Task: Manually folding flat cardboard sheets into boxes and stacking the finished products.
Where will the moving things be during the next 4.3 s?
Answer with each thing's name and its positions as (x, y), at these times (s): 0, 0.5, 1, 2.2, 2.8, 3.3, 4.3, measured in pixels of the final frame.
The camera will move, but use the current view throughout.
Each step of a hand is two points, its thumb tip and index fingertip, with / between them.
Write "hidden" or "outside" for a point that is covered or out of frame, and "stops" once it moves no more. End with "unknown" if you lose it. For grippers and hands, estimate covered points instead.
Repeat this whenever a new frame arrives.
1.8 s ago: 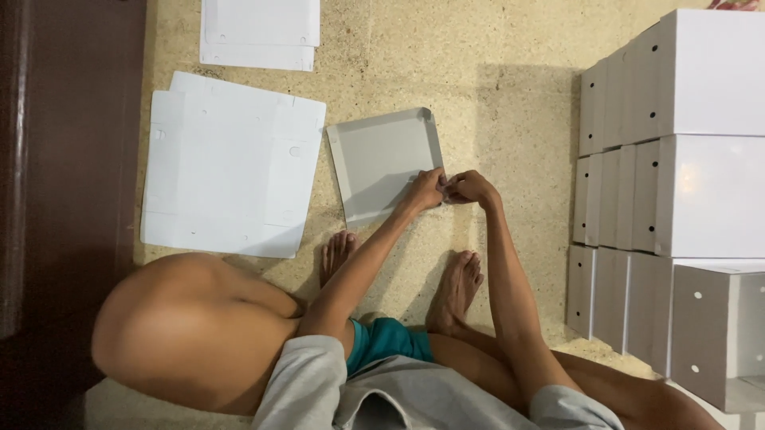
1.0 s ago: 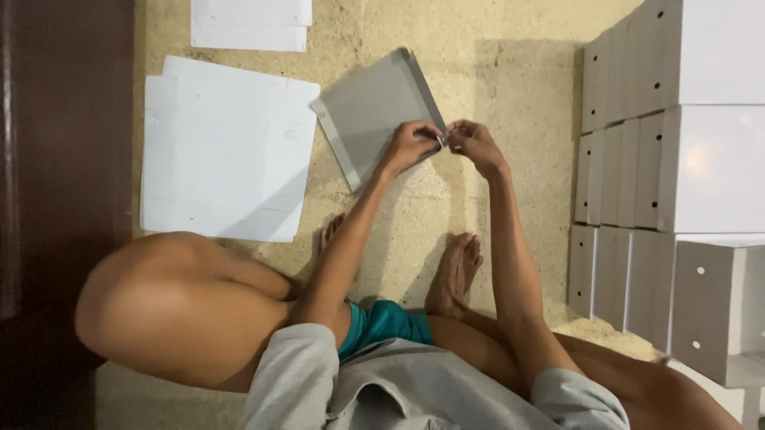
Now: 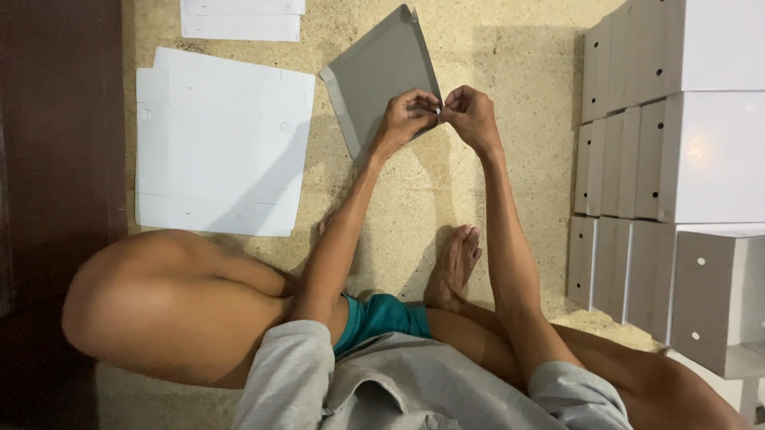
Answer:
shallow cardboard box lid: (380, 81) (375, 89) (385, 117) (386, 126) (388, 128) (382, 139) (389, 136)
left hand: (441, 119)/(439, 100) (436, 126)/(436, 111) (439, 169)/(431, 159) (430, 168)/(433, 153) (434, 145)/(429, 135) (435, 107)/(435, 106) (441, 103)/(444, 95)
right hand: (440, 115)/(446, 106) (438, 125)/(439, 117) (434, 161)/(436, 154) (443, 112)/(448, 77) (446, 109)/(441, 83) (438, 117)/(438, 91) (445, 99)/(449, 88)

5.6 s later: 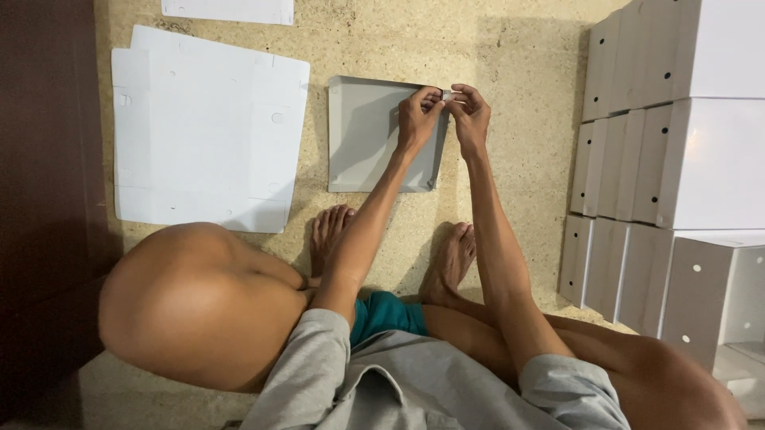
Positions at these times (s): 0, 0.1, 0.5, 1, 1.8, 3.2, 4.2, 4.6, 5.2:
shallow cardboard box lid: (384, 135) (383, 136) (382, 135) (381, 137) (378, 114) (415, 84) (417, 107) (394, 96) (385, 93)
left hand: (442, 103)/(440, 96) (442, 103)/(440, 95) (440, 104)/(440, 97) (438, 108)/(438, 99) (441, 129)/(451, 118) (374, 134)/(370, 134) (436, 146)/(433, 117) (415, 134)/(413, 105) (421, 141)/(439, 115)
right hand: (445, 100)/(452, 87) (445, 99)/(452, 90) (443, 103)/(449, 94) (442, 109)/(446, 100) (452, 123)/(453, 118) (455, 141)/(453, 138) (473, 100)/(486, 76) (467, 110)/(468, 106) (450, 125)/(450, 119)

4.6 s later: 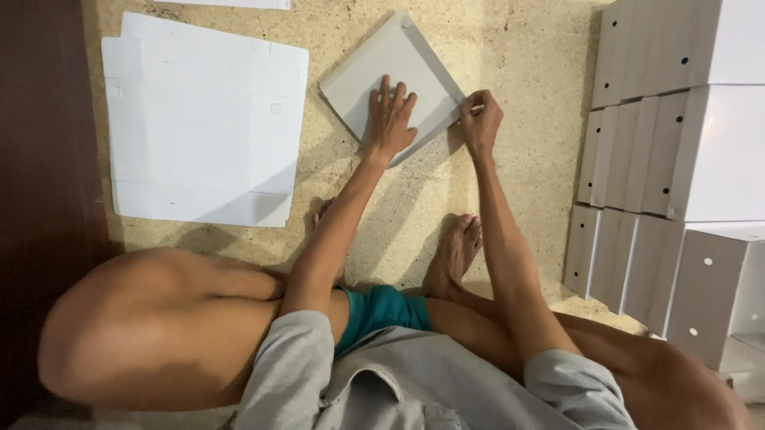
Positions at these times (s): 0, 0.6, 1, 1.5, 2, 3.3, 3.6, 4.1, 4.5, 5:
shallow cardboard box lid: (392, 88) (383, 86) (385, 84) (384, 84) (383, 69) (378, 61) (380, 63) (399, 94) stops
left hand: (415, 128)/(412, 98) (421, 135)/(439, 108) (429, 131)/(443, 113) (431, 130)/(438, 119) (442, 117)/(443, 102) (439, 98)/(438, 83) (440, 106)/(438, 90) (438, 144)/(435, 144) (437, 144)/(435, 142) (433, 144)/(435, 132)
right hand: (467, 103)/(469, 98) (450, 118)/(451, 112) (452, 123)/(452, 122) (446, 128)/(444, 127) (445, 108)/(446, 111) (444, 95)/(444, 95) (447, 102)/(445, 103) (444, 150)/(440, 150) (454, 107)/(458, 90) (453, 85)/(456, 52)

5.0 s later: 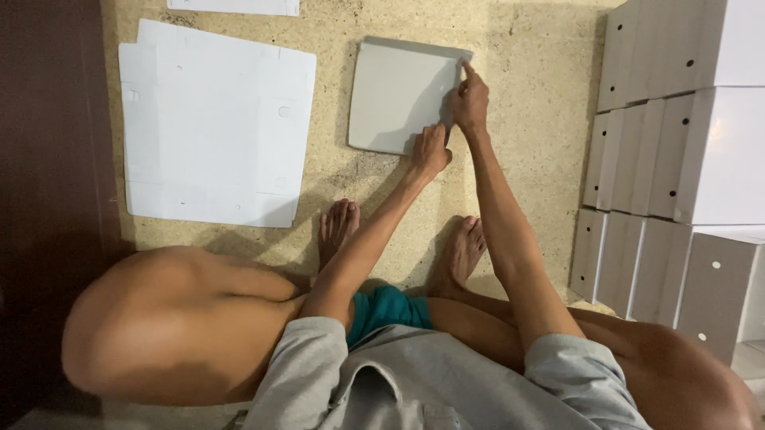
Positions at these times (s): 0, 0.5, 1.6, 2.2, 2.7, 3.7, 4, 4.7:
shallow cardboard box lid: (406, 98) (401, 103) (401, 106) (412, 126) (428, 123) (425, 117) (423, 115) (435, 68)
left hand: (441, 150)/(443, 138) (441, 138)/(443, 111) (472, 43)/(462, 51) (441, 52)/(443, 24) (470, 66)/(467, 59) (471, 69)/(471, 54) (470, 69)/(469, 55) (489, 85)/(492, 68)
right hand: (461, 92)/(465, 60) (450, 90)/(454, 60) (467, 92)/(464, 51) (464, 90)/(456, 59) (481, 59)/(475, 63) (474, 55)/(473, 53) (473, 55)/(475, 52) (489, 80)/(499, 61)

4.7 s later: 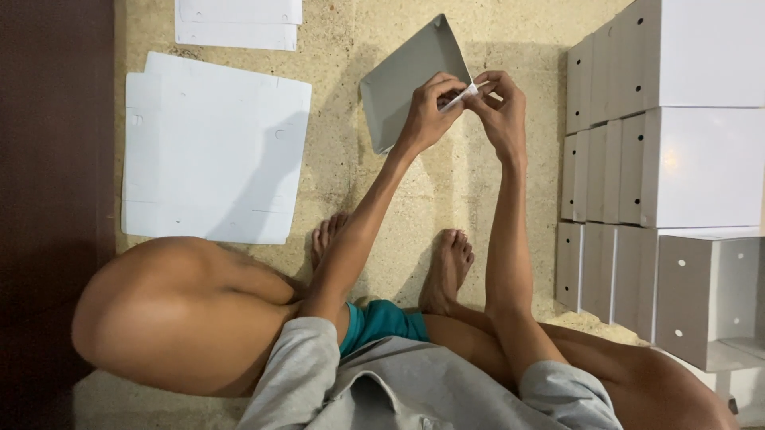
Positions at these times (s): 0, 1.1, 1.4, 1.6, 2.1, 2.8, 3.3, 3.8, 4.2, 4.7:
shallow cardboard box lid: (415, 84) (403, 108) (400, 108) (400, 104) (401, 104) (405, 96) (397, 58) (320, 38) stops
deep cardboard box base with holes: (715, 301) (715, 301) (715, 301) (715, 301) (715, 301) (715, 301) (715, 301) (715, 301) outside outside
left hand: (467, 103)/(469, 89) (400, 139)/(392, 126) (362, 144)/(364, 153) (362, 145)/(361, 151) (362, 144)/(360, 149) (364, 132)/(366, 139) (419, 100)/(417, 58) outside outside outside
right hand: (466, 99)/(475, 83) (444, 150)/(443, 150) (447, 150)/(444, 149) (446, 150)/(441, 147) (445, 151)/(442, 147) (446, 144)/(443, 141) (485, 90)/(484, 74) outside outside outside

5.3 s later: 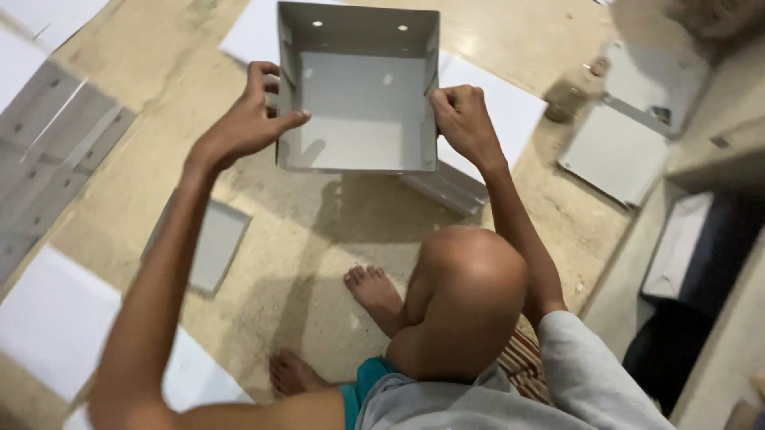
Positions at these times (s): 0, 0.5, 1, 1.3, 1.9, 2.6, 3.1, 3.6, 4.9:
shallow cardboard box lid: (201, 241) (201, 241) (201, 241) (201, 241) (222, 270) (207, 254) (230, 306) (254, 347) (251, 360)
deep cardboard box base with holes: (359, 96) (308, 258) (326, 336) (314, 326) (319, 322) stops
left hand: (302, 119)/(276, 72) (241, 281)/(237, 280) (269, 367)/(249, 363) (258, 355)/(237, 353) (214, 299)/(201, 299) (197, 291)/(177, 274) (178, 338)/(192, 329) (243, 368)/(229, 366) (259, 375)/(226, 372)
right hand: (433, 100)/(441, 130) (340, 244)/(351, 259) (326, 321)/(343, 332) (316, 310)/(330, 322) (286, 254)/(292, 246) (267, 241)/(257, 229) (296, 257)/(292, 261) (312, 315)/(317, 303) (308, 330)/(312, 309)

